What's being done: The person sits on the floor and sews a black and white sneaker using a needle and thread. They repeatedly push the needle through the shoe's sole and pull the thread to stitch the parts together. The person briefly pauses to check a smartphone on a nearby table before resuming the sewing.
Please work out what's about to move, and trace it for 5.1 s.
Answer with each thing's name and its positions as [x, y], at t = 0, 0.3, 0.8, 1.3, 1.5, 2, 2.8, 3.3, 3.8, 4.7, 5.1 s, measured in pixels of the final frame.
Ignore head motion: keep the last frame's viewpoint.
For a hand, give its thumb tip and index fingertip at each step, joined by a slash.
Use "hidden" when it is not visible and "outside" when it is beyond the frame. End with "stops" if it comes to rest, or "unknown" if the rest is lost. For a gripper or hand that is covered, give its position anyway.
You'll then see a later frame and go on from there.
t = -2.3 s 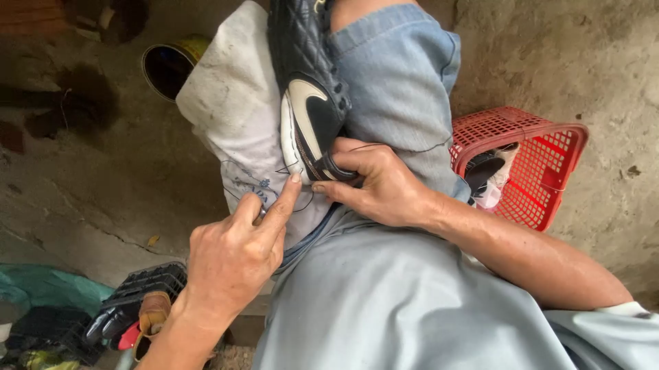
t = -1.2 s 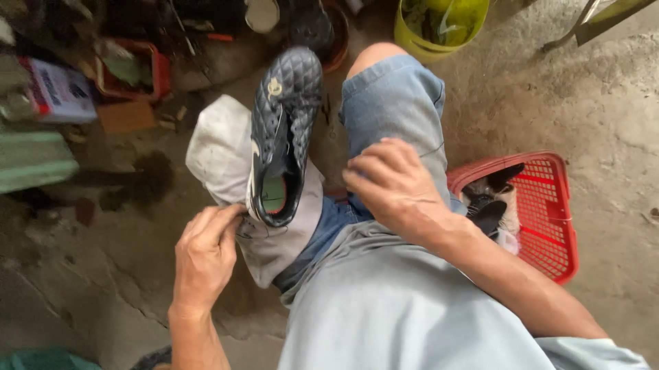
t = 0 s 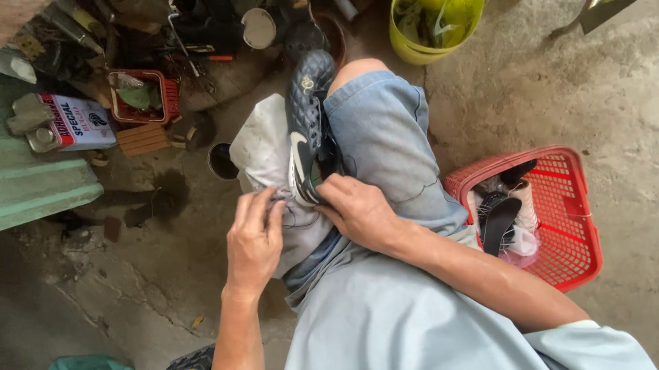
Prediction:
black and white sneaker: [311, 128] [276, 125] [285, 112] [289, 115] [289, 114] [283, 155] [282, 156] [291, 150] stops
wooden-handled sewing awl: [270, 206] [265, 209] [273, 212] [271, 227] [272, 230] [216, 241] hidden hidden hidden hidden [217, 238]
thin black thread: [345, 177] [402, 190] [392, 180] [391, 176] [391, 175] [361, 185] [308, 203] [300, 194] [288, 182] [370, 137] [378, 149]
left hand: [282, 203]/[277, 188] [281, 199]/[279, 199] [270, 202]/[274, 211] [259, 223]/[267, 223] [259, 239]/[262, 227] [283, 250]/[249, 211] [285, 233]/[261, 215] [294, 231]/[269, 208] [298, 230]/[262, 205] [291, 233]/[240, 201] [298, 230]/[254, 202]
right hand: [317, 206]/[320, 197] [310, 213]/[309, 212] [316, 204]/[307, 203] [315, 192]/[316, 197] [316, 189]/[320, 201] [291, 247]/[273, 231] [328, 212]/[354, 220] [322, 217]/[350, 225] [301, 181]/[300, 203] [318, 195]/[305, 184] [303, 228]/[295, 226]

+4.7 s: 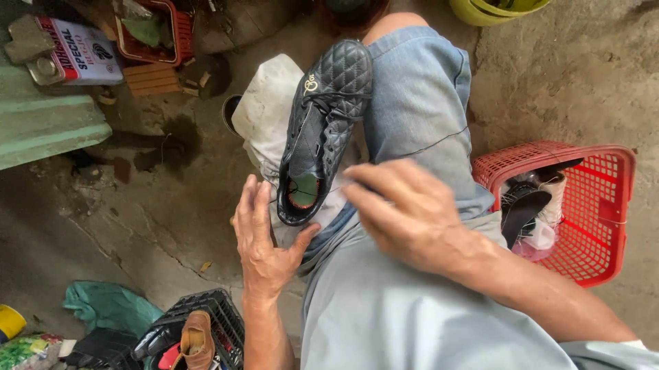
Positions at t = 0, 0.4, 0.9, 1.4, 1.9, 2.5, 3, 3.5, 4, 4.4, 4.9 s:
wooden-handled sewing awl: hidden [238, 223] [252, 222] [265, 220] [278, 219] [284, 222] [279, 221] [282, 218] [258, 216] [258, 247] [271, 239]
thin black thread: [432, 144] [428, 146] [424, 148] [407, 150] [428, 143] [431, 141] [431, 142] [294, 185] [291, 188] [289, 208] [285, 187]
left hand: [317, 225]/[265, 187] [323, 220]/[280, 188] [298, 223]/[274, 199] [299, 219]/[285, 209] [300, 217]/[285, 207] [302, 215]/[288, 209] [302, 215]/[281, 218] [300, 220]/[283, 210] [277, 208]/[279, 207] [257, 205]/[261, 228] [270, 216]/[273, 228]
right hand: [359, 202]/[346, 188] [330, 222]/[322, 218] [321, 207]/[315, 199] [317, 198]/[310, 194] [329, 195]/[319, 192] [324, 209]/[317, 198] [322, 205]/[314, 190] [326, 184]/[334, 183] [327, 183]/[334, 184] [331, 185]/[341, 181] [319, 204]/[326, 205]

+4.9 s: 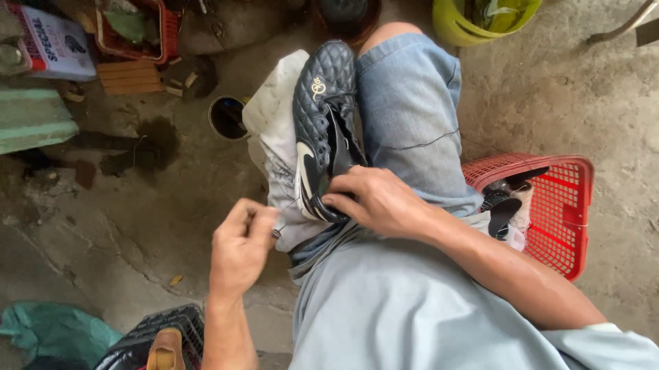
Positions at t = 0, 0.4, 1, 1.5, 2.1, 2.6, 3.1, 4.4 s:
black and white sneaker: [325, 129] [334, 146] [326, 145] [321, 138] [327, 129] [334, 129] [332, 129] [329, 133]
wooden-handled sewing awl: [273, 235] [237, 213] [258, 218] [272, 210] hidden hidden [290, 208] [256, 212]
thin black thread: [283, 185] [429, 159] [389, 174] [354, 188] [423, 168] stops
left hand: [273, 210]/[275, 224] [292, 220]/[277, 200] [290, 207]/[279, 206] [289, 204]/[276, 200] [294, 212]/[295, 207] [319, 205]/[303, 220] [329, 226]/[294, 206] [311, 222]/[289, 201]
right hand: [325, 199]/[331, 200] [317, 234]/[302, 224] [359, 211]/[364, 231] [395, 162]/[394, 187] [321, 225]/[328, 210] [338, 212]/[335, 196] [345, 221]/[332, 203] [357, 237]/[376, 243]

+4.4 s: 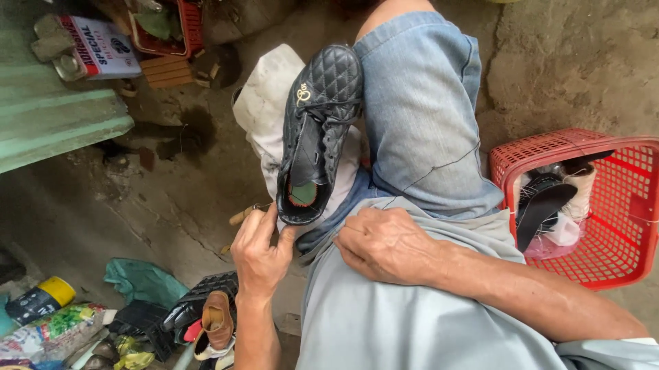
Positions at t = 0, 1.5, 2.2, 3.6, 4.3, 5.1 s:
black and white sneaker: [317, 134] [305, 126] [309, 146] [315, 144] [320, 126] [314, 116]
thin black thread: [424, 165] [424, 165] [417, 153] hidden hidden hidden
left hand: [297, 224]/[279, 202] [281, 231]/[289, 217] [288, 220]/[294, 210] [275, 231]/[285, 211] [291, 215]/[297, 203] [283, 200]/[292, 185]
right hand: [336, 243]/[356, 250] [322, 217]/[326, 211] [311, 239]/[309, 221] [328, 204]/[317, 197] [334, 194]/[325, 177] [370, 158]/[362, 142]

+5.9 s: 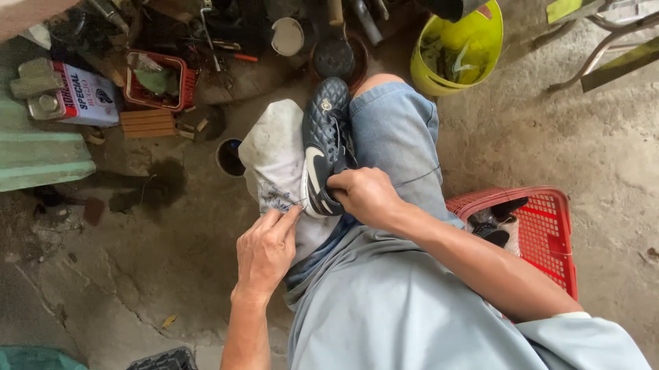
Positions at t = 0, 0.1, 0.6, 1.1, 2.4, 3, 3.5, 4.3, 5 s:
black and white sneaker: [326, 147] [327, 148] [329, 149] [330, 153] [334, 153] stops
wooden-handled sewing awl: hidden hidden hidden hidden [277, 250] [307, 247] [279, 263] [228, 291] [283, 270]
thin black thread: [286, 200] [288, 202] [292, 199] [296, 205] [295, 208] [296, 210] [301, 218] [306, 208] [293, 213]
left hand: [293, 220]/[299, 211] [293, 220]/[300, 211] [299, 217]/[306, 209] [303, 222]/[306, 217] [301, 239]/[295, 248] [329, 234]/[330, 237] [293, 248]/[272, 281] [256, 274]/[258, 273] [311, 264]/[315, 248]
right hand: [338, 188]/[324, 184] [337, 190]/[325, 179] [337, 194]/[325, 180] [351, 191]/[335, 192] [350, 180]/[364, 182] [352, 182]/[362, 185] [361, 176]/[376, 180] [379, 191]/[376, 180] [369, 186]/[382, 185]

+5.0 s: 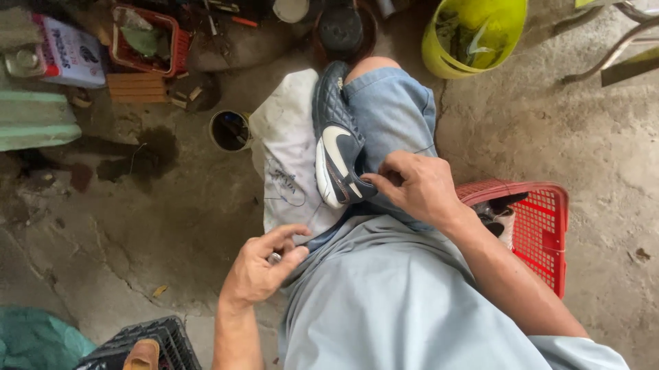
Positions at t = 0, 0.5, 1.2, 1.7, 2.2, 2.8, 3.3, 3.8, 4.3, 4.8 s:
black and white sneaker: [339, 139] [340, 138] [340, 139] [341, 136] [346, 134] [332, 132] [332, 122] [333, 113] stops
wooden-handled sewing awl: [275, 257] [283, 267] [277, 235] [319, 227] [325, 221] [282, 218] [287, 215] [289, 201] [288, 190] [294, 180]
thin black thread: [288, 197] [311, 205] [309, 194] [286, 199] [288, 198] [316, 199] stops
left hand: [305, 252]/[310, 235] [309, 267]/[310, 271] [296, 216]/[275, 187] [341, 217]/[347, 210] [344, 211]/[353, 209] [290, 213]/[284, 194] [293, 211]/[301, 188] [292, 206]/[304, 183] [289, 195]/[311, 175] [299, 186]/[318, 167]
right hand: [371, 174]/[384, 173] [367, 174]/[395, 180] [445, 152]/[446, 184] [456, 105]/[455, 136] [464, 119]/[466, 146] [335, 196]/[339, 177] [320, 178]/[325, 170] [323, 175]/[327, 168] stops

